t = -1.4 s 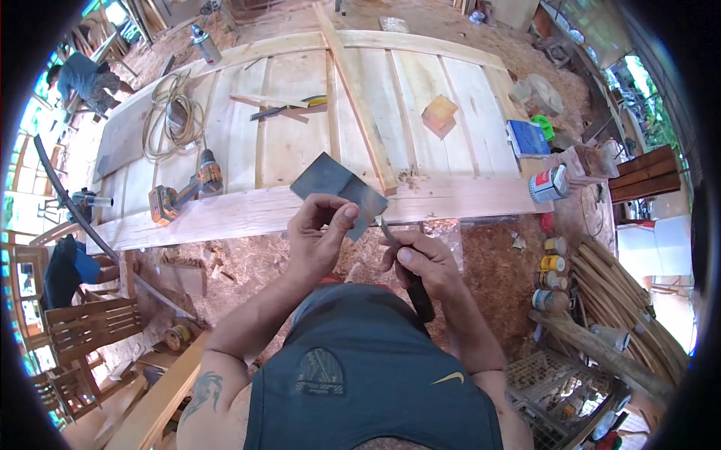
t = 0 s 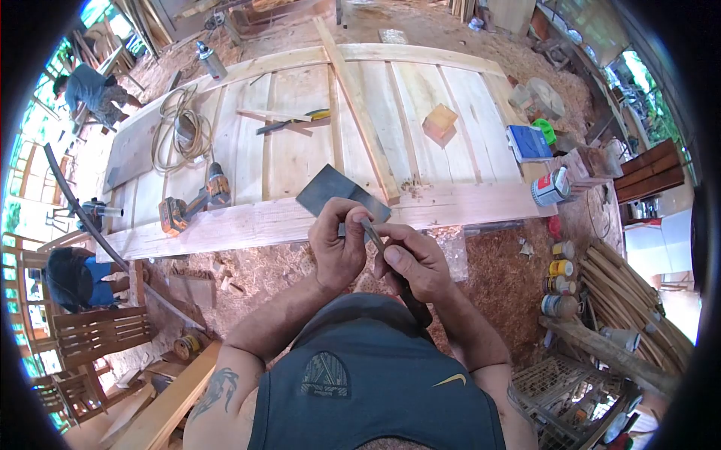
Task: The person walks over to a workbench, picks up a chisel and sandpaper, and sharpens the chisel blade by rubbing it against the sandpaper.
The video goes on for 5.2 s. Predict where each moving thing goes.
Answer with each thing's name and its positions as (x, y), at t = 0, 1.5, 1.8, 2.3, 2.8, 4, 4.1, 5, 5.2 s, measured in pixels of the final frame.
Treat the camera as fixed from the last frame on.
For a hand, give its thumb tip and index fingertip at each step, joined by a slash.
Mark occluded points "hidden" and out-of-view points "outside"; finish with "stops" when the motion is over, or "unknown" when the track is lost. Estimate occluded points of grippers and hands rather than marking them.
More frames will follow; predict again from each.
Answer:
narrow chisel with black handle: (398, 273) (404, 262) (391, 254) (391, 253) (389, 258) (390, 267) (391, 265) (394, 229) (396, 232)
left hand: (359, 211)/(362, 213) (372, 214)/(389, 223) (357, 192)/(360, 198) (358, 194)/(360, 195) (355, 194)/(350, 196) (347, 199)/(340, 198) (338, 199)/(335, 193) (347, 230)/(342, 210) (347, 230)/(342, 210)
right hand: (391, 248)/(372, 231) (404, 243)/(384, 230) (392, 243)/(379, 206) (390, 243)/(376, 207) (387, 246)/(372, 211) (384, 245)/(370, 212) (386, 241)/(375, 210) (371, 216)/(359, 205) (369, 217)/(358, 205)

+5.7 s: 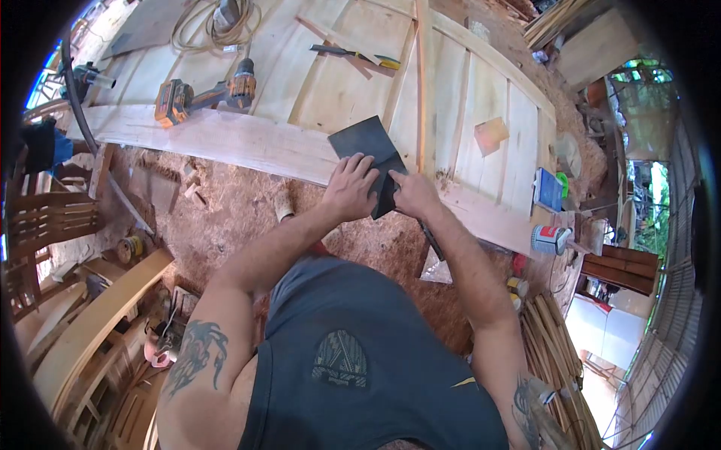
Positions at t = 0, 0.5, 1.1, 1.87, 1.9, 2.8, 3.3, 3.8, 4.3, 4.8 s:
narrow chisel with black handle: (419, 220) (433, 239) (424, 222) (422, 222) (423, 227) (430, 246) (421, 221) (424, 218) (433, 245) (440, 266)
left hand: (373, 194)/(376, 172) (374, 194)/(375, 171) (373, 195)/(376, 171) (374, 194)/(375, 171) (373, 194)/(375, 172) (372, 196)/(374, 172) (372, 196)/(375, 171) (372, 195)/(374, 171) (373, 196)/(374, 173) (416, 214)/(424, 200)
right hand: (399, 191)/(392, 173) (409, 207)/(397, 189) (403, 195)/(394, 176) (402, 193)/(394, 173) (403, 198)/(395, 179) (406, 215)/(396, 196) (403, 192)/(395, 174) (406, 189)/(398, 171) (412, 215)/(403, 195) (444, 239)/(434, 225)

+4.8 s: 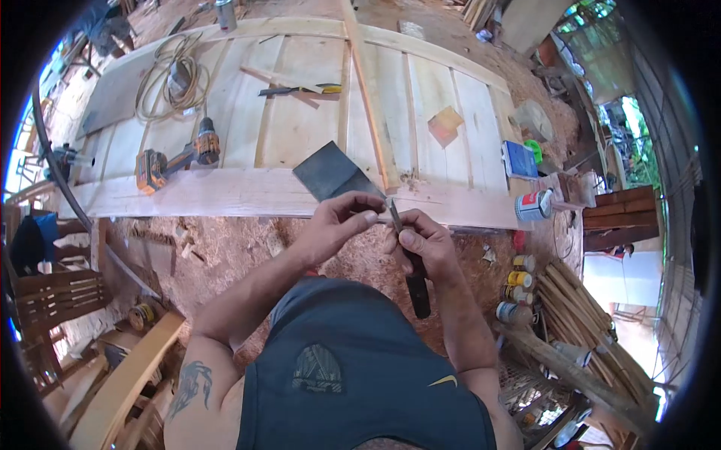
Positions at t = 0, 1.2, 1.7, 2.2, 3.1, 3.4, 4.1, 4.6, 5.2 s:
narrow chisel with black handle: (408, 256) (419, 275) (424, 274) (413, 266) (412, 257) (412, 257) (411, 256) (421, 257) (422, 263)
left hand: (372, 216)/(379, 202) (396, 228)/(397, 234) (346, 170)/(356, 194) (383, 191)/(387, 204) (385, 190)/(385, 196) (384, 188)/(384, 195) (383, 187)/(383, 193) (392, 227)/(404, 216) (394, 247)/(404, 240)
right hand: (403, 231)/(392, 221) (412, 262)/(401, 247) (420, 256)/(409, 244) (411, 242)/(404, 222) (406, 238)/(399, 221) (405, 238)/(399, 219) (402, 236)/(396, 220) (407, 245)/(411, 228) (403, 256)/(410, 242)

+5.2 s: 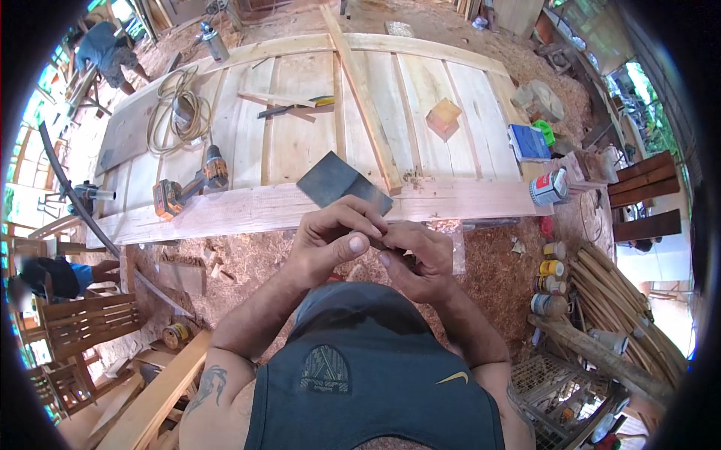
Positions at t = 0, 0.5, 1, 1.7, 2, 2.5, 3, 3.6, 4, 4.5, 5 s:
narrow chisel with black handle: (401, 258) (403, 253) (362, 214) (246, 155) (237, 154) stops
wide chisel with yellow and black handle: (296, 107) (296, 107) (296, 107) (296, 107) (296, 107) (298, 110) (247, 118) (314, 147) (345, 158) (370, 175) (359, 183)
left hand: (362, 243)/(374, 235) (307, 178)/(321, 195) (298, 233)/(297, 239) (223, 220)/(224, 225) (211, 220)/(213, 224) (208, 211)/(211, 214) (192, 148)/(200, 143) (265, 128)/(269, 130) (302, 137)/(299, 137) (278, 132)/(286, 143) (322, 176)/(325, 168)
right hand: (383, 252)/(383, 237) (385, 243)/(384, 230) (350, 185)/(347, 182) (237, 134)/(242, 131) (241, 125)/(245, 120) (270, 114)/(270, 108) (224, 108)/(228, 105) (284, 148)/(287, 142) (318, 157)/(321, 149) (351, 173)/(352, 162) (339, 182)/(342, 164)

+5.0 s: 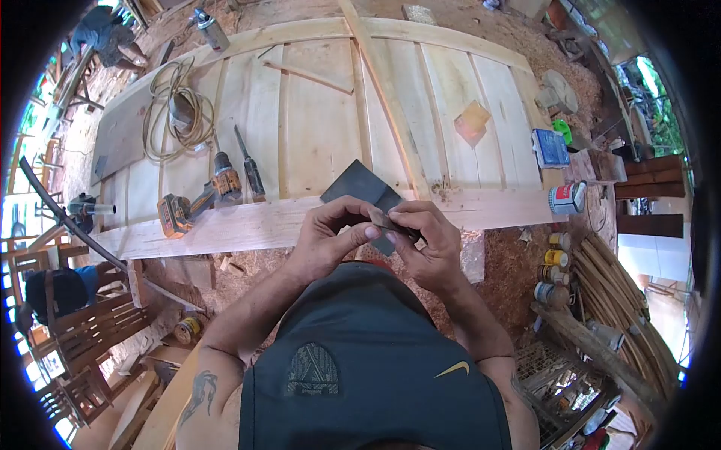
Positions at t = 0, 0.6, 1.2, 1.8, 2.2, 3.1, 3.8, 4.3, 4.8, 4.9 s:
wide chisel with yellow and black handle: (410, 233) (399, 243) (419, 235) (418, 232) (417, 233) (419, 238) (421, 254) (421, 253) (421, 254) (425, 243)
left hand: (374, 232)/(375, 218) (370, 251)/(370, 233) (362, 220)/(361, 205) (369, 225)/(369, 202) stops
right hand: (390, 234)/(397, 219) (382, 256)/(388, 233) (400, 228)/(401, 212) (395, 218)/(393, 210) (393, 220)/(392, 211) (395, 225)/(393, 215) (396, 237)/(395, 228) (397, 235)/(396, 226) (398, 238)/(397, 228) (400, 228)/(398, 219)

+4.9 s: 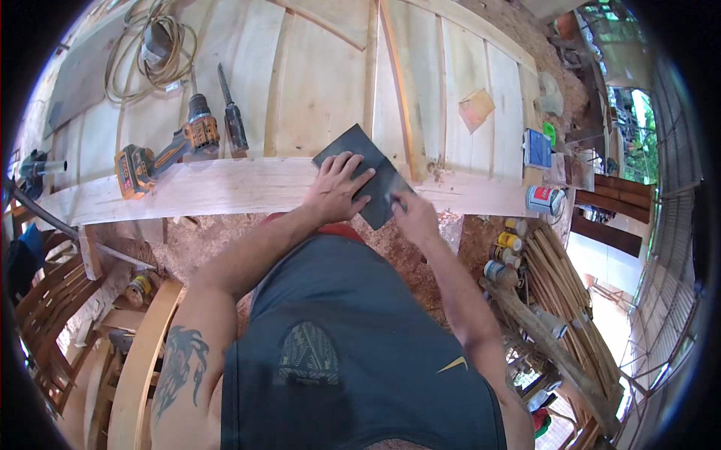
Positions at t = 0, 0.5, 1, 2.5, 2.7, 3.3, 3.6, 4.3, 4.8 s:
wide chisel with yellow and black handle: (416, 222) (418, 210) (416, 201) (412, 219) (417, 218) (416, 200) (419, 208) (414, 211) (411, 231)
right hand: (395, 204)/(393, 194) (397, 194)/(395, 184) (395, 186)/(394, 177) (391, 200)/(390, 189) (394, 202)/(392, 193) (395, 186)/(396, 176) (397, 194)/(395, 184) (391, 196)/(391, 187) (390, 214)/(389, 202)

